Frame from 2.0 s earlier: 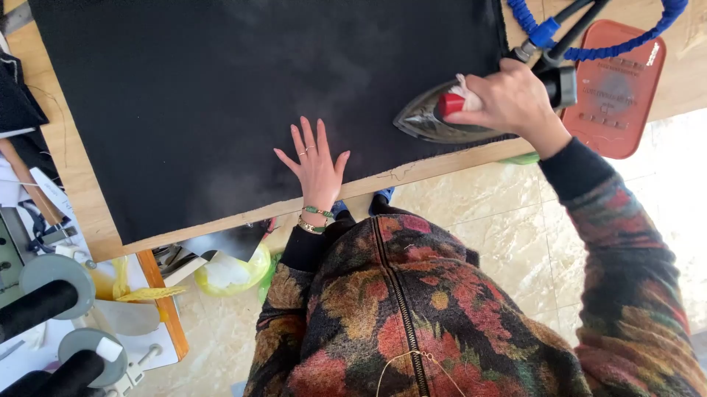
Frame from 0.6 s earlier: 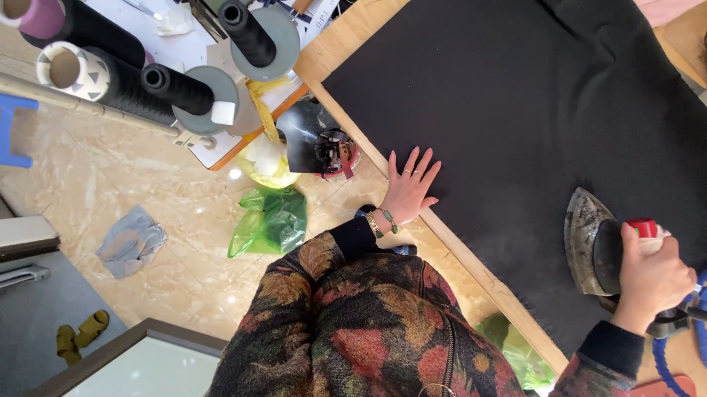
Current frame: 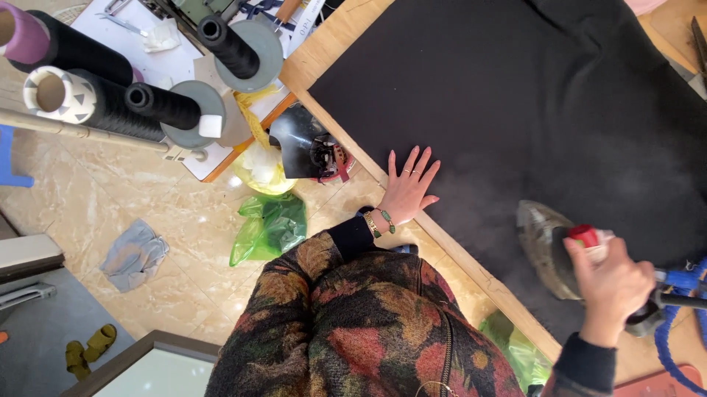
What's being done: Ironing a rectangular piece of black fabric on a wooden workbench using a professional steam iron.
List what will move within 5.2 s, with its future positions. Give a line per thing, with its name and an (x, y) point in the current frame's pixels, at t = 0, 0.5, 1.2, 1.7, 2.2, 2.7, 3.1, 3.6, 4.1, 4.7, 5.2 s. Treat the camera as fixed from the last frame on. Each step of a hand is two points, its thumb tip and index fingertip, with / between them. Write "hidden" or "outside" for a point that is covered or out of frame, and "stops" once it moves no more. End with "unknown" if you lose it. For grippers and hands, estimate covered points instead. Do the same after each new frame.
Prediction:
steam iron with red handle and blue hose: (574, 259) (554, 260) (613, 214) (625, 209) (623, 209) (614, 210) (584, 236) (584, 238) (589, 235) (587, 236) (555, 279)
left hand: (438, 197)/(439, 161) (454, 195)/(454, 159) (452, 195)/(452, 158) (450, 197)/(451, 159) (449, 196)/(450, 159) (455, 203)/(458, 168) (465, 208)/(469, 172) (451, 200)/(453, 164) (448, 201)/(450, 164) (448, 200)/(451, 164) (441, 198)/(446, 161)
right hand: (566, 240)/(608, 259) (541, 246)/(581, 268) (605, 183)/(649, 206) (622, 174)/(663, 203) (621, 174)/(662, 201) (615, 177)/(658, 191) (572, 210)/(615, 233) (576, 214)/(617, 240) (580, 208)/(622, 234) (580, 209)/(621, 230) (536, 273)/(572, 275)

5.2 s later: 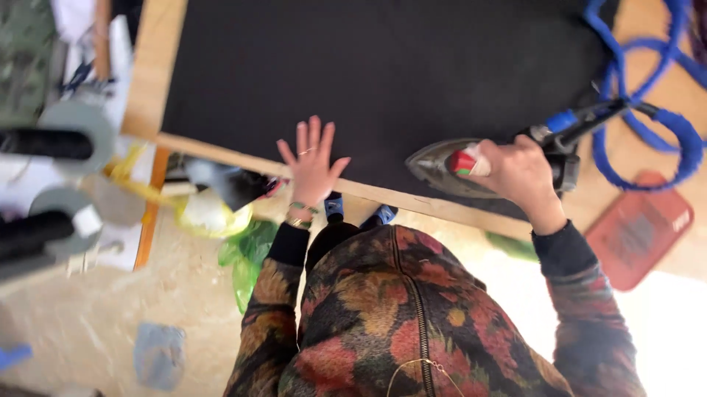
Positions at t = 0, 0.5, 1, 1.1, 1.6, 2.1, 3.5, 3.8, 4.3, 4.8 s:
steam iron with red handle and blue hose: (481, 171) (607, 215) (632, 220) (636, 217) (631, 219) (631, 219) (564, 189) (491, 149) (478, 79) (489, 64)
rectangular black fabric: (392, 72) (392, 72) (392, 72) (392, 72) (389, 75) (365, 104) (360, 100) stops
left hand: (349, 158)/(331, 123) (341, 156)/(324, 123) (337, 154)/(321, 123) (319, 141)/(300, 113) (191, 99)/(166, 91) (161, 154)/(153, 163) (386, 191)/(387, 156) (389, 198)/(390, 161) (371, 185)/(367, 152) (356, 173)/(340, 141)
right hand: (460, 176)/(488, 159) (612, 202)/(630, 193) (636, 203)/(667, 212) (628, 208)/(692, 177) (534, 191)/(564, 185) (507, 250)/(514, 250) (561, 176)/(594, 159) (471, 152)/(503, 125) (456, 39)/(496, 36) (468, 18)/(504, 22)

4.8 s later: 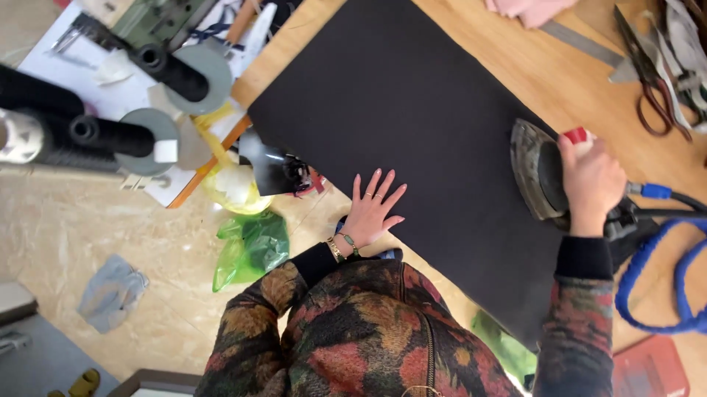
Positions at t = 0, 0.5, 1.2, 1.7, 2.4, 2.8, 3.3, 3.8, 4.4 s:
steam iron with red handle and blue hose: (561, 180) (563, 176) (552, 183) (580, 209) (592, 235) (506, 190) (464, 117) (455, 93) (401, 127)
left hand: (404, 217)/(406, 185) (400, 217)/(401, 183) (411, 223)/(415, 189) (418, 228)/(423, 195) (443, 237)/(449, 204) (440, 230)/(441, 198) (408, 208)/(404, 176) (363, 167)/(360, 133) (350, 141)/(339, 105)
right hand: (562, 136)/(590, 153) (566, 138)/(591, 160) (550, 143)/(583, 153) (581, 174)/(616, 188) (589, 210)/(620, 220) (492, 163)/(523, 164) (445, 75)/(481, 82) (441, 46)/(476, 55) (381, 109)/(413, 108)

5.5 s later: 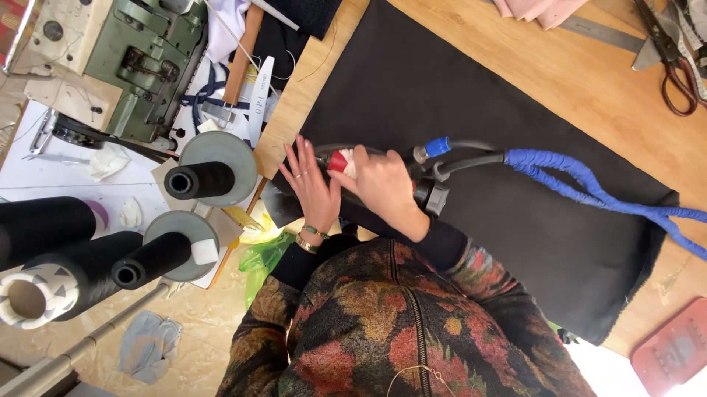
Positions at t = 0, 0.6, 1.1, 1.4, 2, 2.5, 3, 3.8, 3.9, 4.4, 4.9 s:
steam iron with red handle and blue hose: (365, 176) (390, 99) (414, 66) (419, 55) (392, 132) (407, 149) (441, 76) (422, 124) (419, 144) (452, 157) (482, 109)
left hand: (335, 166)/(309, 140) (355, 173)/(337, 146) (357, 173)/(338, 146) (357, 176)/(337, 149) (356, 169)/(332, 140) (356, 170)/(334, 141) (357, 173)/(336, 145) (361, 174)/(342, 144) (362, 172)/(343, 143) (365, 174)/(346, 145) (367, 179)/(349, 148)
right hand: (330, 177)/(361, 163) (365, 66)/(405, 69) (392, 17)/(430, 30) (395, 2)/(434, 18) (363, 109)/(397, 100) (378, 135)/(410, 127) (425, 27)/(462, 38) (396, 96)/(435, 88) (392, 128)/(426, 114) (429, 138)/(465, 134) (468, 66)/(506, 65)

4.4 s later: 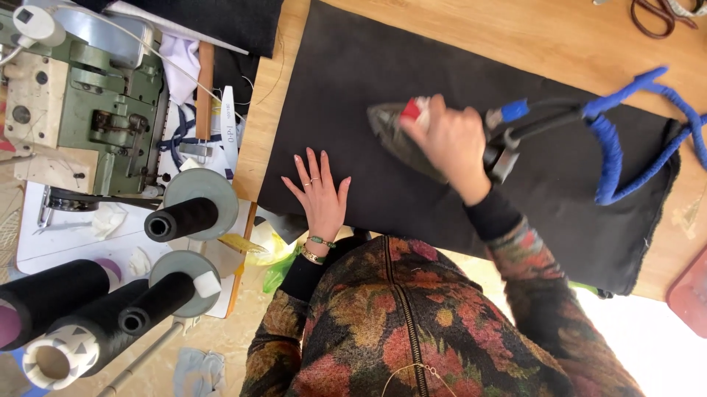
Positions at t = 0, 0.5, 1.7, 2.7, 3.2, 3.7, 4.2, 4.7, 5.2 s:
steam iron with red handle and blue hose: (429, 140) (449, 85) (530, 136) (574, 233) (631, 179) (614, 243) (704, 289) (705, 292) outside
left hand: (350, 176)/(325, 152) (353, 180)/(329, 155) (414, 193)/(396, 165) (455, 197)/(445, 166) (462, 200)/(450, 171) stops
right hand: (400, 127)/(436, 114) (423, 46)/(462, 35) (500, 112)/(538, 103) (537, 234)/(571, 227) (603, 161)/(643, 158) (588, 234)/(613, 231) outside outside outside

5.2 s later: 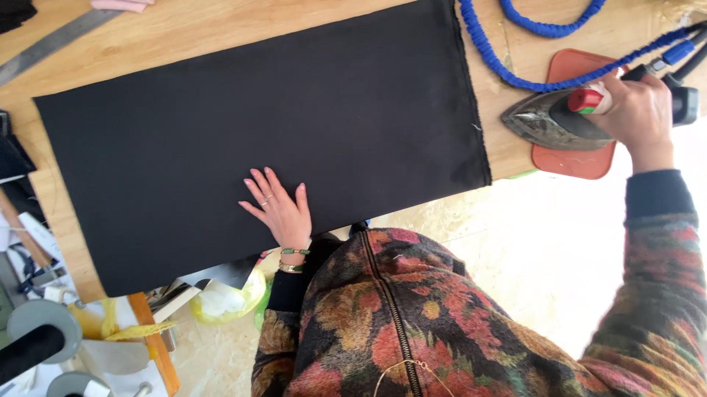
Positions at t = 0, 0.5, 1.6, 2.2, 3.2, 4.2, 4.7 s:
left hand: (301, 183)/(265, 168) (171, 195)/(137, 191) (93, 206)/(85, 202) (96, 196)/(86, 196) stops
right hand: (583, 97)/(609, 92) (468, 94)/(485, 83) (452, 99)/(465, 81) (448, 104)/(441, 107) (454, 95)/(466, 95) (460, 91)/(474, 88) (466, 86)/(474, 87)

